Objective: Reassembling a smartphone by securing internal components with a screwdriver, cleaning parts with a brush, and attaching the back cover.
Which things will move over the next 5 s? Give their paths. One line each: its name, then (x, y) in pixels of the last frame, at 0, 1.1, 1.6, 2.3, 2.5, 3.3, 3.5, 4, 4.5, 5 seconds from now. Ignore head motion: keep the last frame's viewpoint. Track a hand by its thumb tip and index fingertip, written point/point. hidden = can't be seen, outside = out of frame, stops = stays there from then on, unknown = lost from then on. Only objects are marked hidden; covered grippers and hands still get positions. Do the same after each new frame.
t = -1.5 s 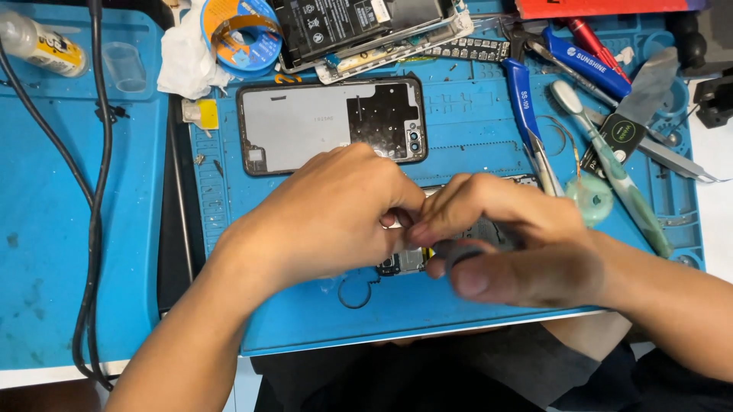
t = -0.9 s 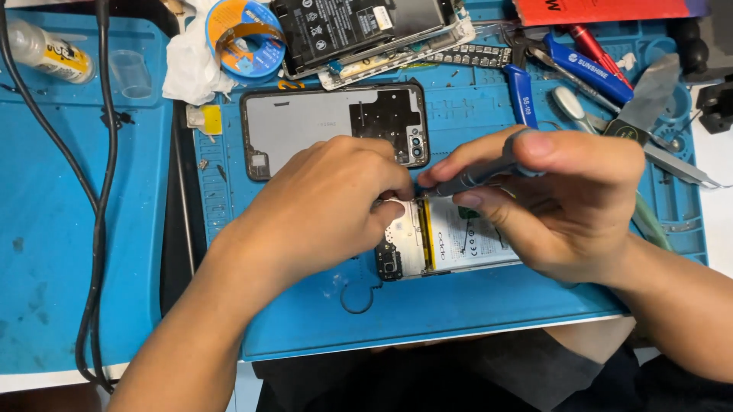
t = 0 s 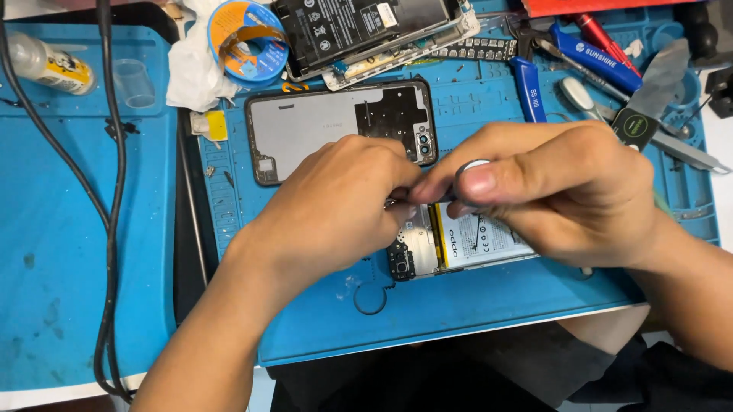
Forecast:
gray precision screwdriver: (449, 192) (475, 213) (475, 207) (478, 219) (481, 211) (485, 207) (481, 205) (477, 204) (477, 192) (472, 178)
left hand: (397, 207)/(406, 210) (421, 206)/(427, 205) (418, 210)/(417, 200) (436, 220)/(446, 206) (454, 223)/(467, 180) (459, 220)/(459, 180) (448, 215)/(463, 179) (481, 233)/(467, 181) (482, 210)/(463, 187) (478, 205)/(458, 179)
right hand: (467, 196)/(448, 190) (478, 219)/(472, 220) (490, 227)/(498, 219) (487, 224)/(490, 238) (484, 217)/(498, 230) (516, 219)/(506, 213) (512, 207)/(511, 220) (503, 220)/(506, 213) (506, 207)/(502, 187) (494, 183)/(511, 160)

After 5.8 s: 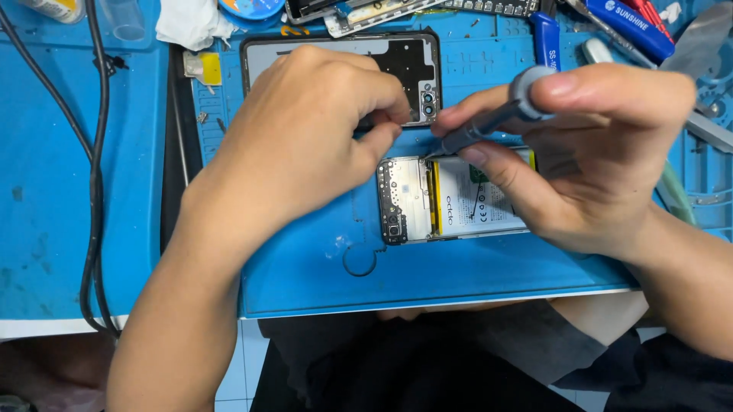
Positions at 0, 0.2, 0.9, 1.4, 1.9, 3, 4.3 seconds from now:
gray precision screwdriver: (483, 124) (502, 102) (576, 10) (575, 17) (586, 24) (597, 41) (591, 60)
left hand: (386, 122)/(394, 128) (378, 124)/(380, 128) (407, 92)/(403, 79) (422, 81)/(413, 91) (446, 116)/(449, 107) (455, 134)/(459, 118) (451, 133)/(458, 115)
right hand: (482, 148)/(560, 87) (491, 124)/(577, 70) (550, 44)/outside (548, 45)/outside (562, 50)/(587, 8) (557, 75)/(578, 29) (544, 92)/outside

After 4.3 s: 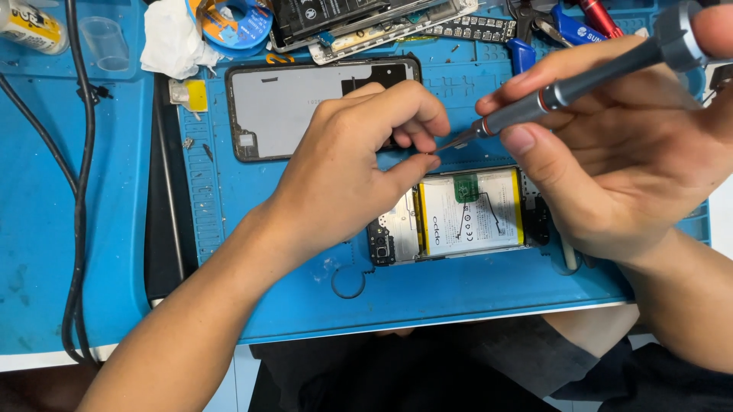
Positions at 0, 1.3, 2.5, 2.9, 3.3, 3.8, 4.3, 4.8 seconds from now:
gray precision screwdriver: (561, 94) (519, 115) (532, 117) (537, 124) (550, 127) (552, 127) (534, 118) (535, 136)
left hand: (433, 158)/(439, 142) (435, 165)/(442, 149) (459, 175)/(470, 156) (460, 189)/(479, 188) (459, 209)/(473, 178) (457, 215)/(463, 167) (452, 208)/(465, 160) (469, 230)/(495, 191)
right hand: (521, 119)/(698, 17) (530, 146)/(622, 69) (563, 127)/(649, 46) (572, 127)/(654, 19) (588, 123)/outside (568, 135)/(676, 10) (596, 110)/(657, 4) (590, 110)/(657, 33)

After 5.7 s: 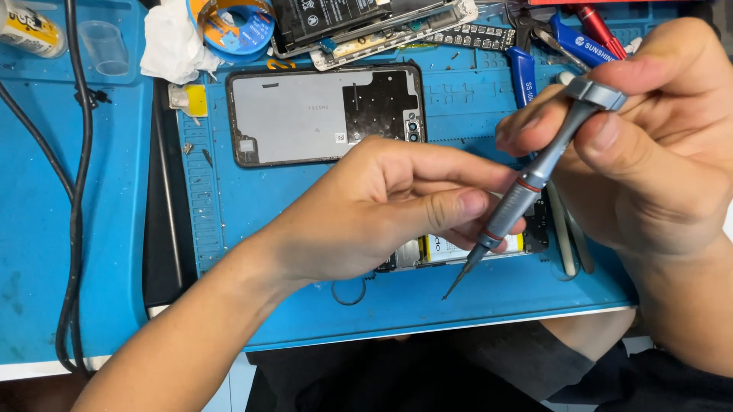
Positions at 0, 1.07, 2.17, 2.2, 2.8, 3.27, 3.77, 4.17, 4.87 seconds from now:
gray precision screwdriver: (527, 189) (497, 180) (459, 138) (455, 140) (463, 145) (458, 154) (479, 146) (531, 87) (468, 75)
left hand: (482, 208)/(523, 186) (490, 224)/(513, 190) (458, 173)/(476, 138) (458, 170)/(475, 137) (466, 170)/(481, 133) (475, 184)/(467, 144) (500, 198)/(462, 151) (477, 206)/(479, 160) (336, 130)/(352, 123)
right hand: (599, 130)/(616, 82) (606, 150)/(646, 66) unknown

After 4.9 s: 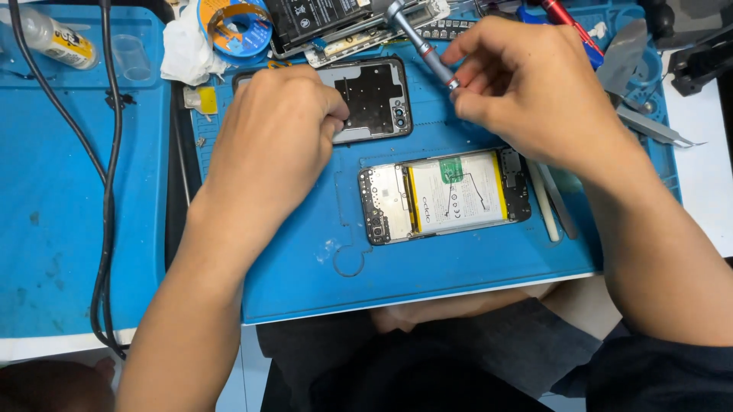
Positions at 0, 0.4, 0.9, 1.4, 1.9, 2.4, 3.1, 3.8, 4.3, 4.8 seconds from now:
gray precision screwdriver: (433, 59) (437, 75) (391, 56) stops
phone back cover: (344, 101) (344, 101) (344, 101) (344, 101) (344, 101) (344, 101) (334, 106) (323, 100) (343, 107) (362, 127)
left hand: (325, 119)/(339, 112) (313, 117)/(342, 99) (416, 166)/(399, 130) (311, 131)/(332, 123) (321, 130)/(328, 132) (316, 128)/(330, 126) (314, 116)/(310, 74) (305, 126)/(292, 71) (319, 128)/(325, 81) (325, 107)/(322, 75)
right hand: (461, 100)/(449, 66) (462, 103)/(454, 87) (497, 74)/(505, 56) (462, 89)/(468, 73) (452, 97)/(457, 84) (414, 118)/(413, 96) (408, 103)/(406, 77) (422, 89)/(408, 32) (436, 101)/(441, 86) (443, 111)/(456, 103)

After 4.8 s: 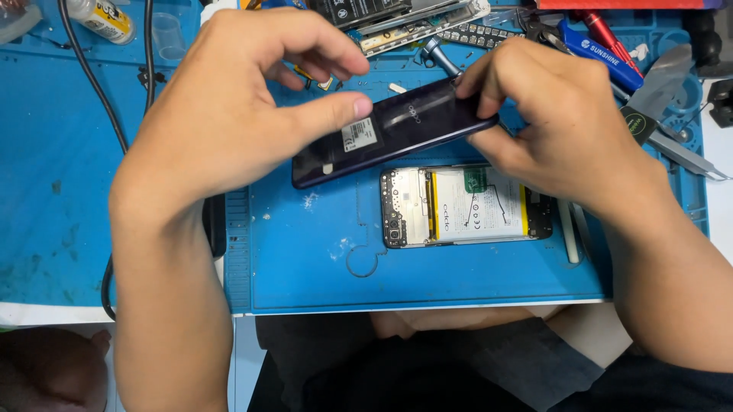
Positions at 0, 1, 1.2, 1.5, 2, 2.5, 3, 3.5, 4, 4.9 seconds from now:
phone back cover: (395, 128) (373, 99) (385, 111) (432, 96) (388, 68) (369, 47) (377, 52) (383, 32) (374, 11) (396, 21)
green and white toothbrush: (622, 158) (622, 158) (622, 158) (622, 158) (622, 158) (622, 158) outside (503, 116) (497, 138) (549, 86)
left hand: (365, 105)/(365, 72) (324, 5)/outside (353, 36)/(345, 3) (395, 80)/(445, 101) (355, 38)/(427, 25) (322, 10)/(410, 19) (330, 8)/(421, 23) (329, 5)/(422, 18) (295, 6)/outside (349, 126)/(446, 54)
right hand: (478, 120)/(495, 113) (470, 93)/(498, 117) (471, 91)/(498, 108) (513, 47)/outside (603, 17)/(618, 16) (591, 112)/(611, 101) (596, 24)/outside (475, 148)/(417, 125) (476, 163)/(408, 137) (518, 138)/(455, 119)

